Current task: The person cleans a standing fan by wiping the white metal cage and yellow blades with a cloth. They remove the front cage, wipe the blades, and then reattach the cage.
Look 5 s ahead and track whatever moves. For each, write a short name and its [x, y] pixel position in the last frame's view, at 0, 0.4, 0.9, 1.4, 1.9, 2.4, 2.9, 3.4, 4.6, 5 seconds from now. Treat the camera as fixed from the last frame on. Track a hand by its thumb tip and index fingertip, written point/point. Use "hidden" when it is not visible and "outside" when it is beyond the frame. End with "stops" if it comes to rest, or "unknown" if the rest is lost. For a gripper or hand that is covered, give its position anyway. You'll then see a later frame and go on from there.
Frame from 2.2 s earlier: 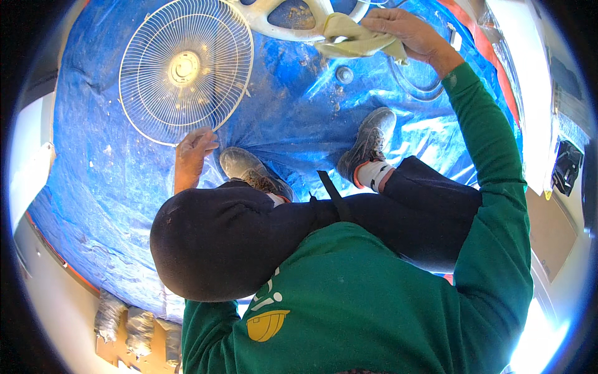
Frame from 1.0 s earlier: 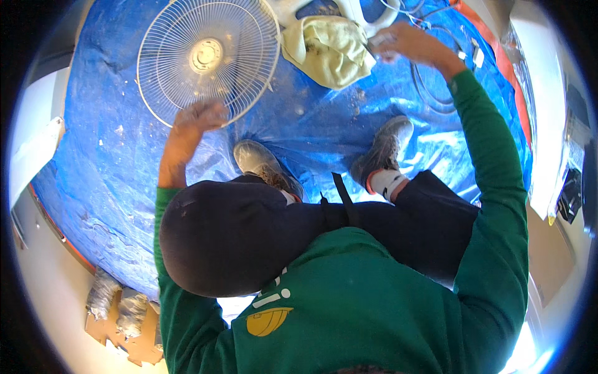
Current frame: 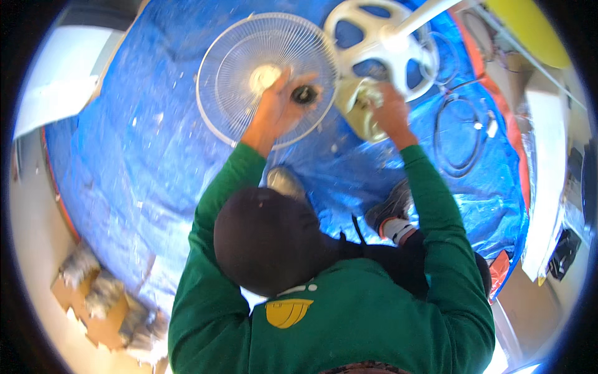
dark gray blade cap nut: [303, 94] [367, 62] hidden hidden hidden hidden hidden hidden hidden hidden
left hand: [284, 70]/[314, 76] [371, 21]/[399, 26] unknown
right hand: [369, 101]/[376, 90] [363, 55]/[379, 29] unknown

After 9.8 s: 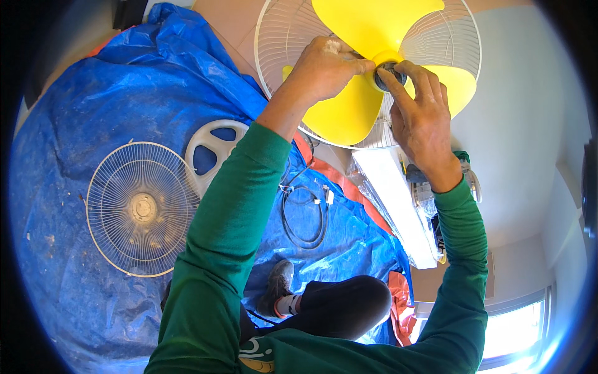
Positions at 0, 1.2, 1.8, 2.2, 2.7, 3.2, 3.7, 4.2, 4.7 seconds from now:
right hand: [387, 98]/[393, 72] [392, 95]/[400, 66] [396, 92]/[402, 65] [389, 99]/[393, 66] [385, 99]/[388, 78] [390, 100]/[388, 70] [391, 95]/[401, 87] [397, 103]/[388, 87] [382, 86]/[391, 81]

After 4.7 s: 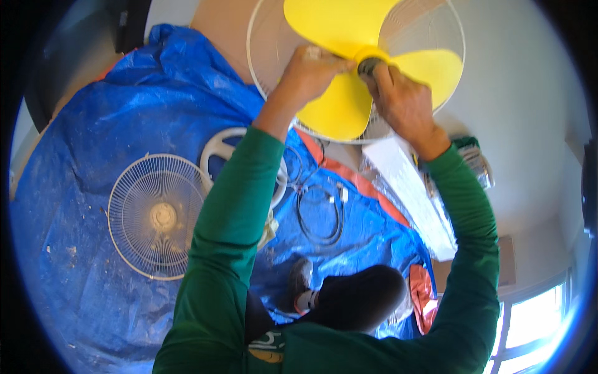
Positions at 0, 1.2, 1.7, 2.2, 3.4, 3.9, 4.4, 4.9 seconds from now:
white wire front fan cage: [162, 217] [162, 217] [162, 217] [162, 217] [132, 212] [136, 233] [150, 238] [145, 237]
pale yellow cloth: [269, 229] [269, 229] [269, 229] [269, 229] [269, 229] [238, 222] [144, 197] [213, 197]
left hand: [352, 66]/[349, 60] [367, 67]/[359, 53] [362, 70]/[356, 59] [290, 109]/[290, 95] [74, 169]/[74, 185] [76, 207]/[83, 222] [95, 211]/[99, 229] [85, 221]/[94, 245]

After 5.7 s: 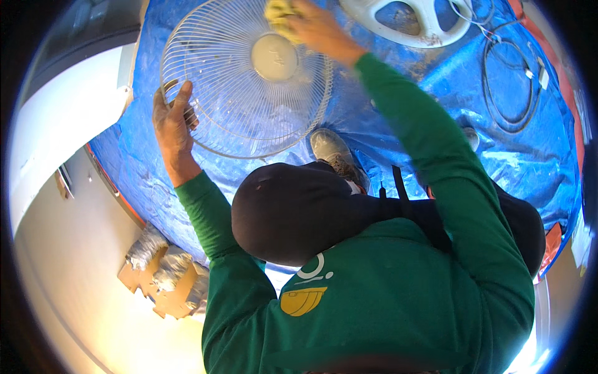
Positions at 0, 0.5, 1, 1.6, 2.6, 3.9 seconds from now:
white wire front fan cage: [248, 75] [252, 78] [256, 84] [259, 87] [244, 1] [312, 60]
pale yellow cloth: [282, 17] [333, 46] [318, 40] [337, 68] [404, 22] outside
left hand: [188, 84]/[180, 84] [191, 95]/[183, 97] [186, 96]/[183, 102] [181, 97]/[183, 104] outside [247, 5]/outside
right hand: [285, 20]/[288, 11] [315, 40]/[321, 34] [309, 49]/[315, 41] [327, 76]/[337, 66] [422, 20]/[412, 13] [322, 27]/[322, 8]

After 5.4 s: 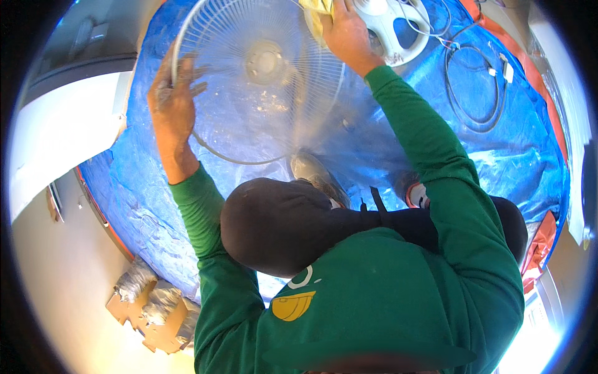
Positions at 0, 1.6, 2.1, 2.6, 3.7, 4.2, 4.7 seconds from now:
white wire front fan cage: [262, 70] [288, 42] [314, 49] [304, 55] [265, 74] [284, 93] [287, 98]
pale yellow cloth: [318, 13] [244, 72] [218, 49] outside [310, 59] [287, 81] [258, 66]
left hand: [187, 61]/[181, 46] [209, 52]/[200, 34] [216, 55]/[212, 41] [202, 65]/[199, 50] [181, 89]/[175, 76] [229, 69]/[221, 58] [236, 72]/[230, 56]
right hand: [319, 27]/[327, 5] [249, 77]/[244, 63] [238, 52]/[233, 36] outside [310, 69]/[308, 47] [286, 94]/[289, 80] [260, 84]/[262, 68]

